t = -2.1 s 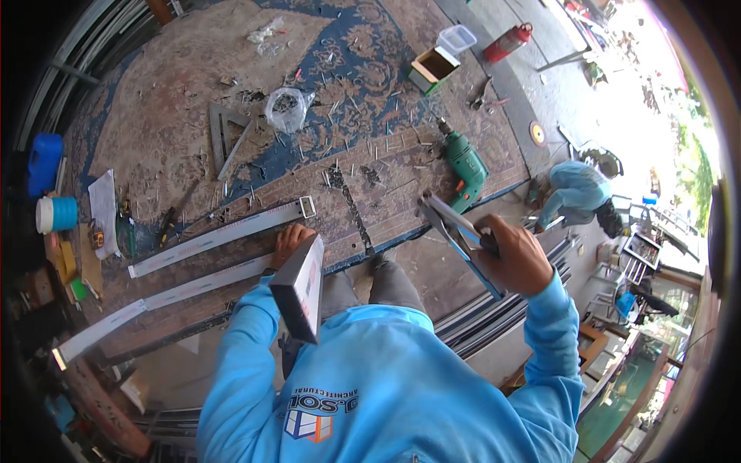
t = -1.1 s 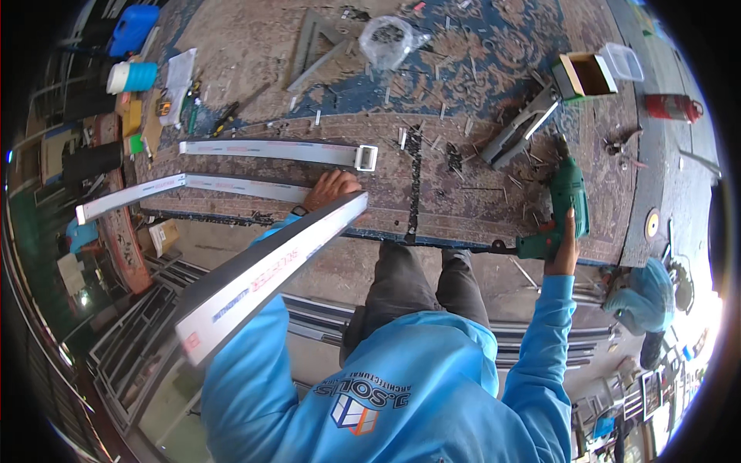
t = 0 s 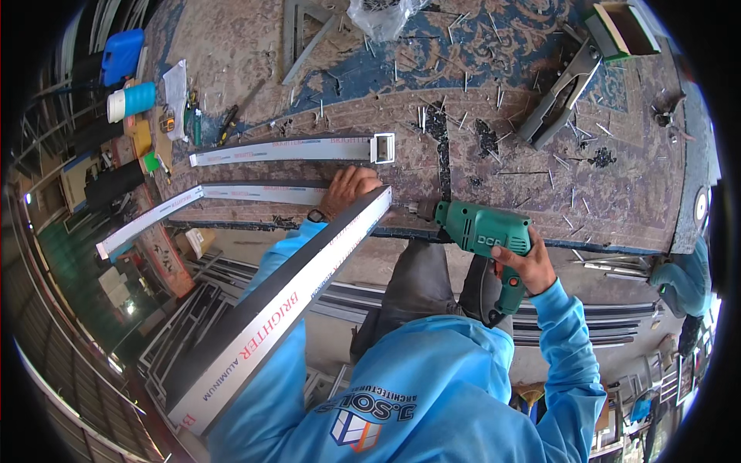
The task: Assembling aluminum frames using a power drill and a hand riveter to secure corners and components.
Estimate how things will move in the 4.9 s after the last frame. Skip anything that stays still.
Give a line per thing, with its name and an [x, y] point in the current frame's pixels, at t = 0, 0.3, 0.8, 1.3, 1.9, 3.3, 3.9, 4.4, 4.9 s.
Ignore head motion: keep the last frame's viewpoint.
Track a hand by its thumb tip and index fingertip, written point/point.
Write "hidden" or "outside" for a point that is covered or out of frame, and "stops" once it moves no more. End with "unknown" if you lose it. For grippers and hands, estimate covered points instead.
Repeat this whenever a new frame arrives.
green power drill: [486, 231] [484, 225] [481, 227] [478, 231] [475, 226] [632, 199] stops
blue and silver hand riveter: [560, 95] [560, 95] [560, 95] [560, 95] [560, 95] [570, 98] [425, 295] [429, 280] [501, 298]
three-sided aluminum frame: [272, 193] [278, 189] [280, 186] [279, 184] [275, 195] [234, 228] stops
small silver rivet: hidden hidden hidden hidden hidden hidden hidden [479, 127] [547, 290]
left hand: [388, 213]/[382, 185] [387, 214]/[382, 184] [389, 216]/[381, 186] [381, 203]/[380, 187] [385, 206]/[377, 183] [548, 130]/[538, 103] [412, 306]/[416, 283] [427, 276]/[427, 258] [495, 296]/[483, 277]
right hand: [494, 252]/[502, 235] [493, 252]/[497, 235] [488, 263]/[492, 236] [483, 270]/[496, 228] [481, 259]/[487, 205] [644, 246]/[654, 239] [323, 96]/[322, 90] [482, 142]/[482, 142] [569, 288]/[568, 278]

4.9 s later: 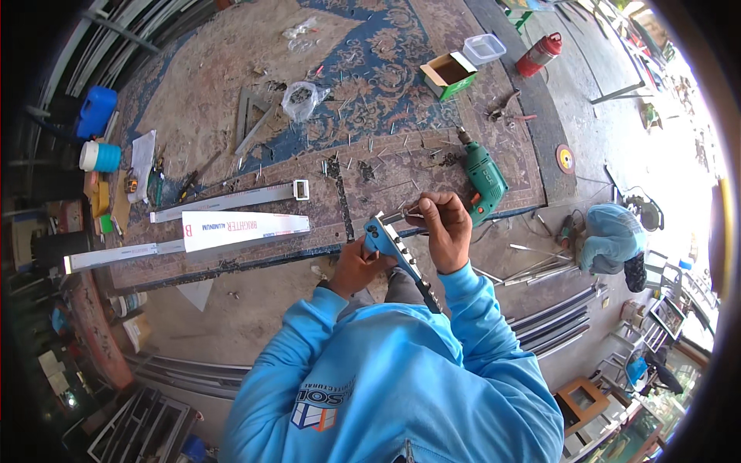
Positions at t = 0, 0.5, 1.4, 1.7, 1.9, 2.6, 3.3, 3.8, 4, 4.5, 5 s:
blue and silver hand riveter: [397, 253] [391, 243] [342, 263] [341, 262] [339, 262] [335, 259] [370, 235] [388, 202] [392, 163] [399, 143] [399, 143]
small silver rivet: [412, 213] [367, 221] [320, 231] [319, 229] [316, 227] hidden hidden hidden hidden hidden hidden
left hand: [395, 261]/[384, 255] [364, 272]/[364, 255] [304, 237]/[298, 221] [332, 287]/[367, 289] [342, 280]/[360, 291] [338, 282]/[363, 294] [342, 272]/[326, 263] [380, 244]/[384, 243] [399, 201]/[398, 199] [341, 262]/[334, 252] [226, 244]/[217, 219]
right hand: [424, 204]/[423, 202] [376, 238]/[387, 219] [331, 236]/[335, 251] [327, 234]/[331, 251] [318, 234]/[325, 249] [319, 252]/[323, 270] [363, 229]/[359, 240] [399, 192]/[392, 194] [429, 193]/[430, 187] [444, 221]/[447, 219] [317, 224]/[320, 194]

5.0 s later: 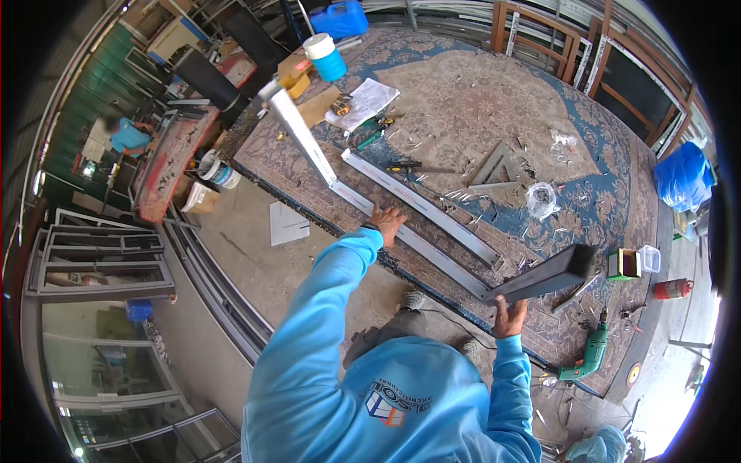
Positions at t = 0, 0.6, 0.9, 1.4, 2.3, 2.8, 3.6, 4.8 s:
three-sided aluminum frame: [411, 240] [393, 132] [463, 42] [375, 93] [410, 125] [401, 141] [408, 151] [465, 256]
straight aluminum bar with end brackets: [423, 206] [423, 206] [422, 204] [406, 225] [406, 225] [406, 225] [406, 225] hidden
left hand: [392, 238]/[403, 214] [424, 218]/[433, 213] [404, 202]/[418, 187] [359, 195]/[338, 180] [322, 150]/[322, 144] [324, 157]/[322, 151] [323, 160]/[322, 154] [491, 299]/[502, 272]
right hand: [491, 298]/[511, 280] [502, 224]/[503, 188] [574, 206]/[594, 157] [515, 198]/[514, 136] [607, 273]/[611, 271] [591, 289]/[598, 286] [592, 300]/[602, 298] [556, 293]/[564, 289]

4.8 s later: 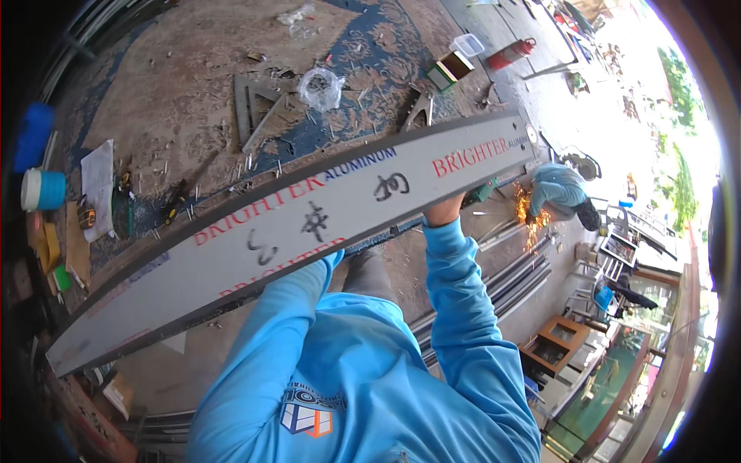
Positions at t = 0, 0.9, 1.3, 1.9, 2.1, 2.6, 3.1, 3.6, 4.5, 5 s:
green power drill: [483, 191] [483, 191] [494, 153] [433, 255] [332, 327] [303, 231] [306, 216] [307, 218] [299, 201] [301, 198]
three-sided aluminum frame: [307, 222] [251, 210] [281, 184] [302, 209] [288, 241] [312, 350] [330, 327] [346, 323] [455, 217] [469, 213]
straight aluminum bar with end brackets: hidden [269, 245] [309, 230] [214, 272] [230, 261] [265, 239] [263, 230] [261, 232] [257, 226] [257, 223]
left hand: [361, 210]/[345, 181] [362, 191]/[342, 171] [474, 206]/[463, 182] [431, 298]/[420, 237] [345, 353]/[337, 299] [304, 285]/[302, 251] [306, 256]/[315, 246] [308, 250]/[309, 242] [301, 216]/[308, 226] [308, 214]/[314, 224]
right hand: [425, 166]/[430, 156] [395, 209]/[389, 150] [393, 198]/[383, 151] [394, 193]/[380, 176] [391, 194]/[380, 178] [383, 196]/[375, 182] [387, 191]/[379, 181] [387, 191]/[378, 184] [382, 195]/[376, 182] [383, 198]/[376, 184]

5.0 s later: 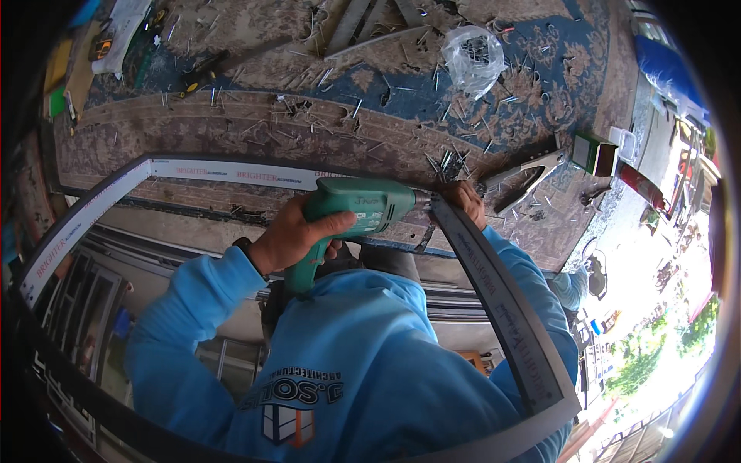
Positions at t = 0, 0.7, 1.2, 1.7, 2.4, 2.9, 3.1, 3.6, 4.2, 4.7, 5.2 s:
green power drill: [359, 206] [363, 208] [380, 234] [234, 115] [268, 15] stops
blue and silver hand riveter: [524, 177] [524, 177] [524, 177] [524, 177] [519, 115] [319, 128] [372, 142] [406, 144] [407, 143] [391, 215] [396, 216]
three-sided aluminum frame: [475, 449] [467, 453] [376, 455] [317, 461] [317, 461] [317, 461] [317, 461] [317, 461] [317, 461] [311, 428] [312, 443]
straight aluminum bar with end brackets: [287, 177] [287, 178] [297, 177] [295, 194] [295, 194] [295, 194] [295, 194] [295, 194] [295, 194] [293, 178] [293, 177]
small silver rivet: hidden hidden hidden hidden hidden hidden [404, 74] [447, 90] [460, 103] [428, 200] hidden
left hand: [354, 218]/[351, 217] [361, 226]/[360, 218] [371, 262]/[373, 213] [222, 216]/[229, 122] [440, 120]/[429, 61] [333, 144]/[314, 117] [377, 155]/[365, 128] [412, 160]/[399, 133] [419, 149]/[408, 119] [404, 214]/[392, 199] [412, 213]/[399, 197]
right hand: [437, 211]/[443, 196] [437, 211]/[446, 195] [440, 208]/[444, 194] [462, 203]/[474, 180] [523, 163]/[515, 127] [367, 78]/[377, 71] [429, 61]/[425, 62] [512, 78]/[497, 70] [491, 102]/[491, 106] [454, 212]/[456, 183] [440, 206]/[441, 191]

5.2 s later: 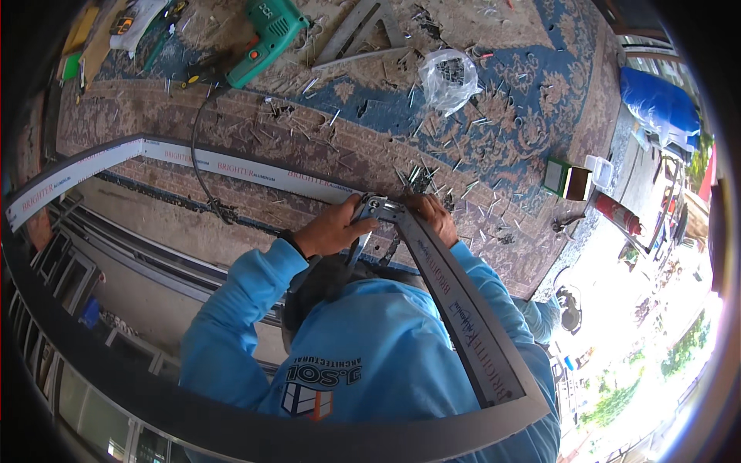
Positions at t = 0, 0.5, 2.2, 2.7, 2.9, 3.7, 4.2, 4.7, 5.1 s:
green power drill: [272, 28] [272, 28] [272, 28] [246, 19] [226, 116] [315, 216] [318, 209] [318, 211] [324, 217]
blue and silver hand riveter: [362, 226] [365, 230] [392, 108] [407, 117] stops
three-sided aluminum frame: [255, 440] [252, 434] [224, 318] [239, 382] [218, 407] [219, 432] [237, 439] [247, 445] [240, 441]
left hand: [377, 222]/[367, 208] [376, 255]/[372, 253] [388, 136]/[397, 109] [254, 47]/[248, 11] [181, 161]/[204, 141] [293, 232]/[303, 219] [303, 208]/[308, 215] [307, 211]/[308, 218] [309, 227]/[311, 221]

